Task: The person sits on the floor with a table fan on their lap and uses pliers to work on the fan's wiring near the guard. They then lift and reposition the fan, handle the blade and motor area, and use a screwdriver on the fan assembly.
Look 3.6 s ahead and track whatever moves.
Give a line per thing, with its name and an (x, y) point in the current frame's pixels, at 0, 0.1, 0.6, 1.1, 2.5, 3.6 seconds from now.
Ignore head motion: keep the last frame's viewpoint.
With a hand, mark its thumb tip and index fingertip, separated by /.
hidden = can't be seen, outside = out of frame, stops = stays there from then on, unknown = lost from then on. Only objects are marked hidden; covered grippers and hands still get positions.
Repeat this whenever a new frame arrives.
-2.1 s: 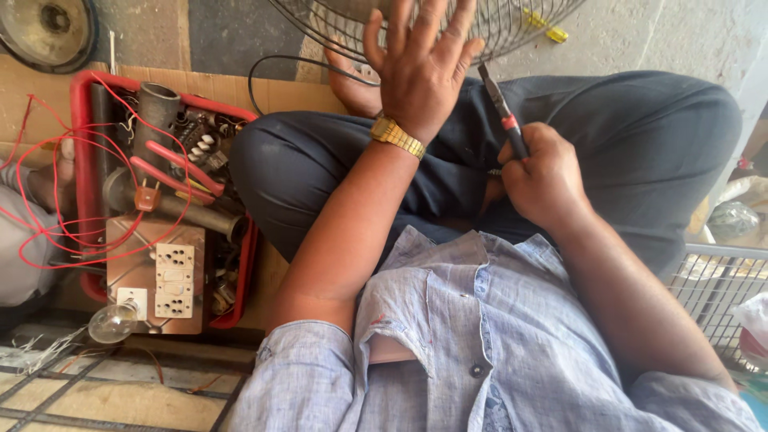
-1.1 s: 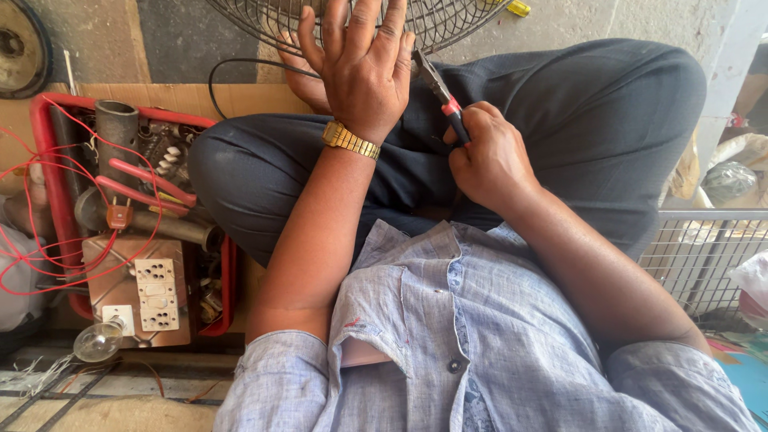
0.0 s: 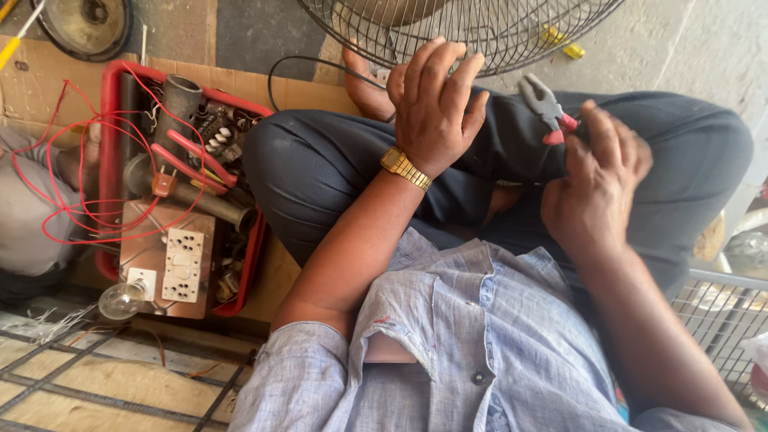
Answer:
red and black handled pliers: (554, 121) (554, 109) (541, 81) (571, 74) (517, 137) (534, 99)
table fan with wire guard: (456, 18) (458, 11) outside (486, 25) (459, 45) (511, 48)
left hand: (484, 91)/(478, 54) (485, 88)/(475, 46) (503, 92)/(487, 31) (523, 79)/(499, 19) (499, 63)/(488, 27) (515, 78)/(493, 27)
right hand: (564, 176)/(561, 137) (578, 148)/(575, 123) (571, 109)/(573, 96) (611, 104)/(621, 105) (521, 180)/(520, 171) (563, 138)/(560, 117)

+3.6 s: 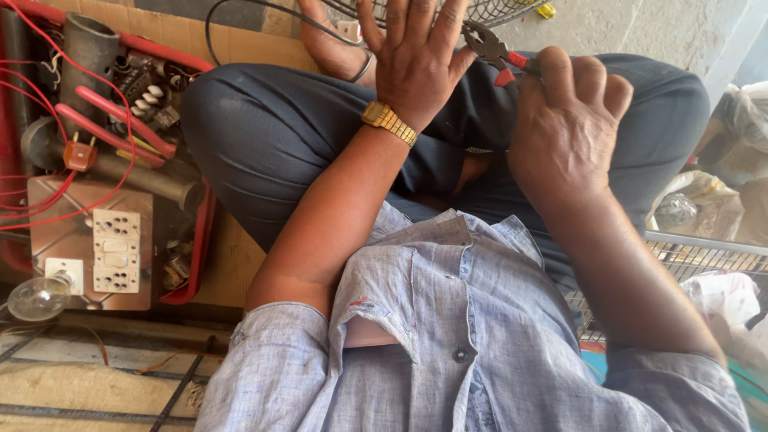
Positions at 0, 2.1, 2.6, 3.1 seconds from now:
red and black handled pliers: (505, 64) (518, 75) stops
right hand: (534, 107)/(532, 84) (531, 118)/(521, 113) (528, 121)/(516, 115) (534, 117)/(519, 111)

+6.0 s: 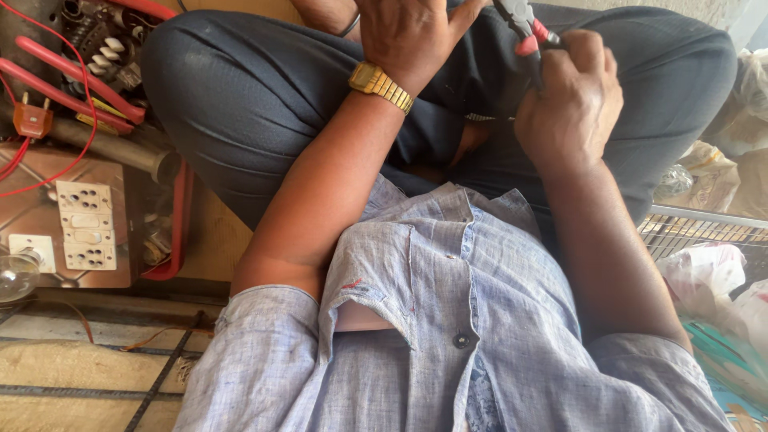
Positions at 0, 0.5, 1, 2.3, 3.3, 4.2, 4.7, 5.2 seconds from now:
red and black handled pliers: (528, 34) (512, 62) (493, 67) (445, 101) stops
right hand: (551, 90)/(542, 72) (522, 109)/(513, 97) (508, 118)/(506, 91) (489, 80)/(509, 49) (460, 7)/outside (458, 16)/outside (456, 21)/(460, 4) outside

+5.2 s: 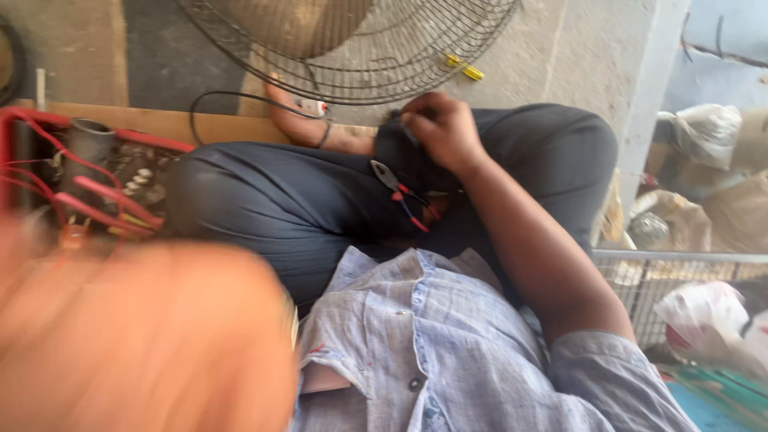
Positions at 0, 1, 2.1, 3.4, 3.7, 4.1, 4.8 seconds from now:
red and black handled pliers: (400, 192) (400, 192) (386, 175) (427, 170) (411, 162) (383, 152) (395, 169)
table fan with wire guard: (348, 26) outside (328, 17) (361, 99) (361, 99) (364, 94) (359, 88)
left hand: (323, 335)/(231, 312) (354, 95)/(349, 25) (211, 69)/(208, 64) (356, 121)/(360, 124) (351, 124)/(361, 125) (344, 108)/(351, 121) (350, 110)/(359, 128)
right hand: (407, 117)/(408, 115) (432, 80)/(437, 76) (372, 227)/(383, 194) (442, 211)/(426, 199) (434, 204)/(412, 184) (403, 184)/(402, 173) (414, 193)/(419, 191)

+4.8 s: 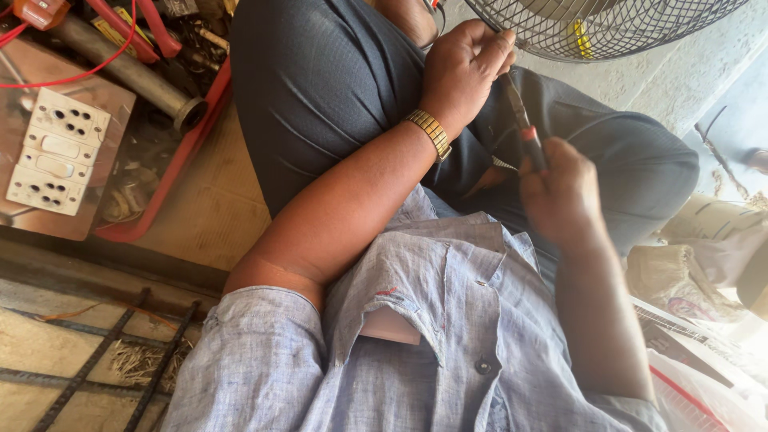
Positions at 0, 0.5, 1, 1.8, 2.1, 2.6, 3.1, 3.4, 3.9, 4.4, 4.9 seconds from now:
red and black handled pliers: (527, 128) (551, 117) (564, 123) (551, 128) (541, 123) (565, 120) (560, 127) (546, 125) (558, 119) (560, 110) (550, 158)
table fan with wire guard: (594, 19) (597, 27) (599, 29) (586, 26) (585, 26) (593, 28) (586, 37) (580, 39) (570, 41) (575, 39) (577, 39)
left hand: (512, 34)/(503, 60) (521, 47)/(512, 74) (545, 61)/(531, 81) (533, 59)/(527, 83) (520, 42)/(528, 71) (521, 42)/(526, 70) (520, 45)/(525, 76) (518, 43)/(516, 81) (513, 43)/(519, 75) (514, 43)/(521, 73) (511, 38)/(519, 67)
right hand: (531, 164)/(537, 164) (553, 168)/(544, 142) (552, 178)/(567, 170) (541, 183)/(541, 154) (538, 176)/(537, 155) (569, 171)/(575, 162) (556, 174)/(553, 165) (536, 167)/(542, 148) (554, 176)/(560, 139) (568, 168)/(560, 130) (541, 194)/(543, 176)

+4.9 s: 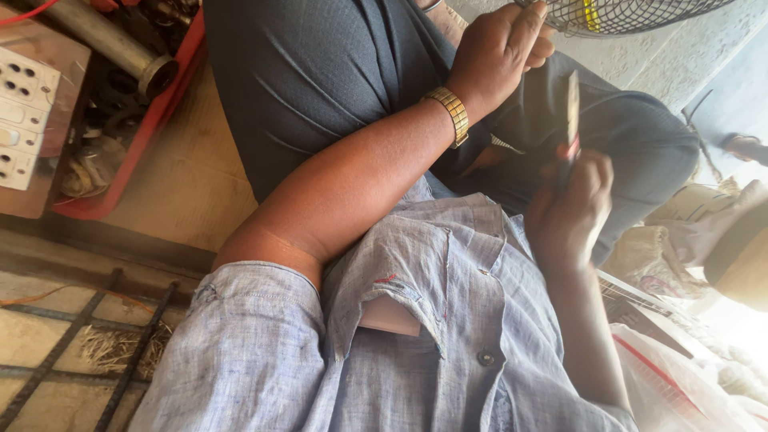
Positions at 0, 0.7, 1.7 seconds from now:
red and black handled pliers: (570, 142) (581, 105) (578, 128)
table fan with wire guard: (618, 11) (609, 23) (586, 42)
left hand: (539, 6)/(541, 40) (539, 13)/(544, 41) (554, 23)/(539, 54)
right hand: (556, 179)/(560, 161) (572, 156)/(571, 130) (537, 176)/(546, 154)

